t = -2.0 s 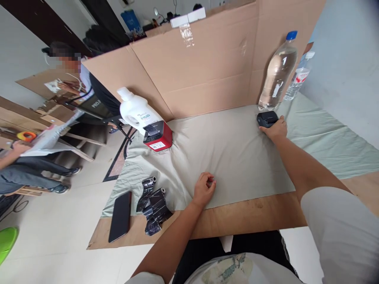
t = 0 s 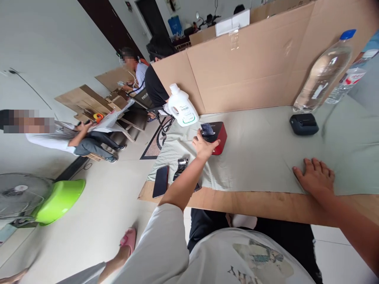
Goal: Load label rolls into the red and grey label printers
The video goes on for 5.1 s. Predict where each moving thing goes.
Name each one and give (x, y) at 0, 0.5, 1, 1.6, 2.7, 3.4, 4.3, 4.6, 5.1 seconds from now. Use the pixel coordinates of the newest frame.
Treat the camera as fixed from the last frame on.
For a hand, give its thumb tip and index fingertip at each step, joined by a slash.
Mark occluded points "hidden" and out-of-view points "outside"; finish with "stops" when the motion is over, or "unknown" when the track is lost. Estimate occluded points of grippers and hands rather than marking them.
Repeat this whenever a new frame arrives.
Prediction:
red and black label printer: (214, 136) (244, 159) (246, 161) (245, 159) (246, 162) (247, 156) (246, 159) stops
black label roll with loose strip: hidden hidden hidden hidden (244, 158) (227, 157) (174, 163) (171, 173) (239, 164)
left hand: (218, 142)/(199, 130) (256, 173)/(232, 155) (228, 168)/(226, 162) (231, 164)/(231, 147) (244, 159)/(246, 156) (224, 155)/(226, 150) (181, 162)/(182, 155) (172, 171)/(175, 165) (236, 167)/(243, 160)
right hand: (296, 166)/(305, 161) (296, 166)/(305, 160) (252, 174)/(259, 149) (244, 179)/(242, 169) (270, 161)/(265, 158) (265, 161)/(263, 161) (262, 163)/(260, 162) stops

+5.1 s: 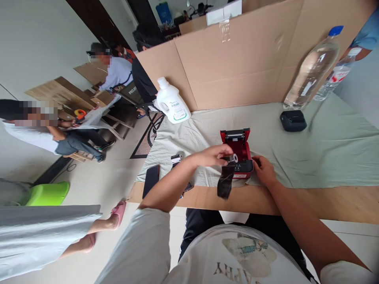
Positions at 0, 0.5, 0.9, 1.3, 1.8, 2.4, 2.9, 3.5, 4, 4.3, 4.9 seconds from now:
red and black label printer: (238, 156) (237, 157) (237, 157) (237, 155) (237, 155) (236, 156) (237, 158) (225, 150) (190, 122) stops
black label roll with loose strip: (230, 162) (237, 156) (237, 155) (236, 160) hidden hidden hidden hidden hidden hidden hidden
left hand: (227, 165)/(234, 158) (234, 156)/(240, 151) (236, 157)/(237, 154) (232, 139)/(236, 135) (227, 163)/(233, 153) (226, 165)/(229, 157) (224, 160)/(225, 155) (210, 148)/(214, 147) (181, 119)/(185, 123) (183, 127)/(184, 127) (228, 160)/(230, 160)
right hand: (252, 159)/(251, 159) (252, 160)/(251, 160) (257, 159)/(256, 153) (240, 174)/(236, 169) (238, 172)/(234, 169) (233, 172)/(241, 155) (255, 150)/(254, 147) (244, 160)/(242, 152) (242, 161)/(239, 159) (242, 161)/(239, 159) (269, 146)/(270, 141)

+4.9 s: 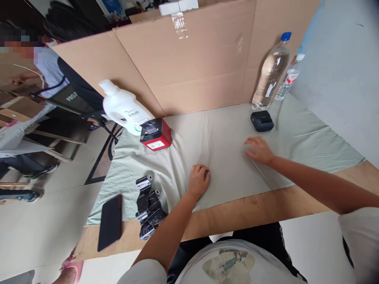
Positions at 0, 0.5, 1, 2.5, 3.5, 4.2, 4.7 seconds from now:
dark grey label printer: (262, 121) (252, 124) (206, 171) (213, 175) stops
thin, nearly used-up label roll: hidden hidden hidden (214, 171) (213, 174) (186, 182) (127, 208)
left hand: (206, 172)/(209, 172) (207, 173)/(209, 171) (203, 177)/(193, 159) (204, 173)/(205, 161) (212, 179)/(210, 169) (185, 181)/(186, 178) (128, 208)/(131, 201)
right hand: (245, 151)/(245, 145) (245, 133)/(259, 121) (207, 188)/(212, 165) (221, 160)/(220, 159) (219, 159)/(218, 162) (222, 159)/(220, 160) (220, 159)/(220, 159)

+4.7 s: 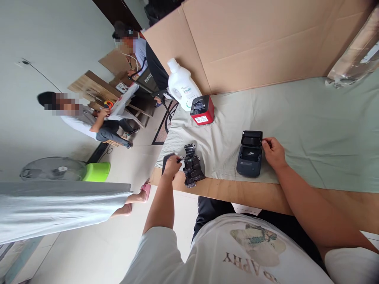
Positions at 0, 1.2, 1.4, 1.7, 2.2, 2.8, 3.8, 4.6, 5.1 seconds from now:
dark grey label printer: (250, 155) (251, 157) (252, 156) (252, 156) (253, 155) (250, 160) (249, 163) (242, 154) (313, 105)
black label roll with white core: (195, 163) (252, 158) (253, 156) (252, 155) (251, 157) hidden hidden hidden hidden
left hand: (178, 162)/(180, 158) (249, 162)/(257, 155) (252, 159)/(258, 152) (251, 157)/(257, 151) (250, 154)/(253, 154) (237, 147)/(234, 144) (245, 160)/(238, 148) (235, 151)/(226, 149) (244, 159)/(243, 159)
right hand: (262, 140)/(261, 141) (263, 139)/(261, 142) (263, 140)/(260, 142) (263, 140)/(261, 142) (263, 140)/(260, 142) (262, 142)/(261, 146) (248, 160)/(248, 149) (233, 172)/(248, 144) (305, 116)/(336, 98)

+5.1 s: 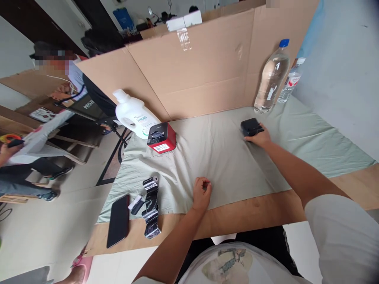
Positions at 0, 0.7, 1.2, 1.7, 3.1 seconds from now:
red and black label printer: (162, 137) (162, 137) (164, 137) (211, 161) (221, 167)
dark grey label printer: (251, 127) (268, 124) stops
left hand: (211, 183)/(210, 183) (197, 168)/(194, 164) (173, 137)/(147, 132) (216, 168)/(192, 147) (213, 175)/(208, 153)
right hand: (249, 135)/(263, 121) (272, 167)/(275, 153) (272, 168)/(274, 157) (233, 152)/(232, 145) (225, 185)/(223, 179)

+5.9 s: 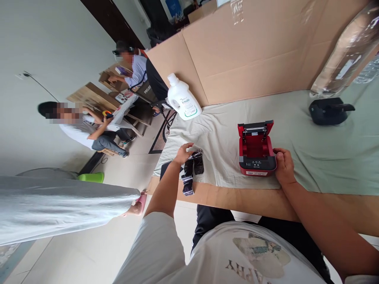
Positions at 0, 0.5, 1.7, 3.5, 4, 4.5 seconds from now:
red and black label printer: (256, 151) (256, 150) (257, 150) (256, 153) (217, 126) (196, 120)
black and white label roll: (189, 159) hidden (257, 147) hidden hidden hidden
right hand: (279, 153)/(273, 150) (279, 152)/(273, 150) (260, 170)/(263, 158) (275, 156)/(268, 151) (255, 166)/(253, 158) (256, 164)/(253, 161)

